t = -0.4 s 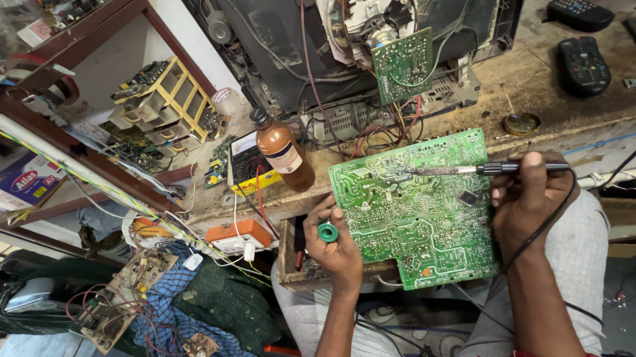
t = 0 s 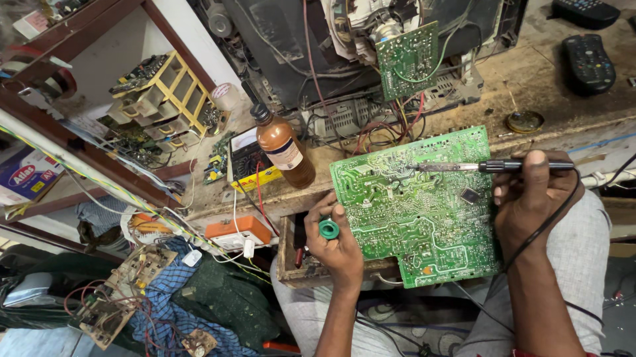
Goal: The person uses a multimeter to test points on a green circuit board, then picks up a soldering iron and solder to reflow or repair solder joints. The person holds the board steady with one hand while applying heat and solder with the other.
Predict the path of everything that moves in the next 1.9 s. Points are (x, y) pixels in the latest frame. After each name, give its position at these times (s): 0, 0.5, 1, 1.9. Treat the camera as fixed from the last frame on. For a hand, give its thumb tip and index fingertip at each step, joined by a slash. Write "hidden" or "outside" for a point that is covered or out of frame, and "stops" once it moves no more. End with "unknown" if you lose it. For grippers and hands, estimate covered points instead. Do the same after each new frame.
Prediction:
black-handled soldering iron: (495, 166) (496, 165) (510, 162) (514, 159)
right hand: (538, 155)/(527, 167) (538, 155)/(525, 168) (560, 156)/(548, 170) (566, 154)/(550, 175)

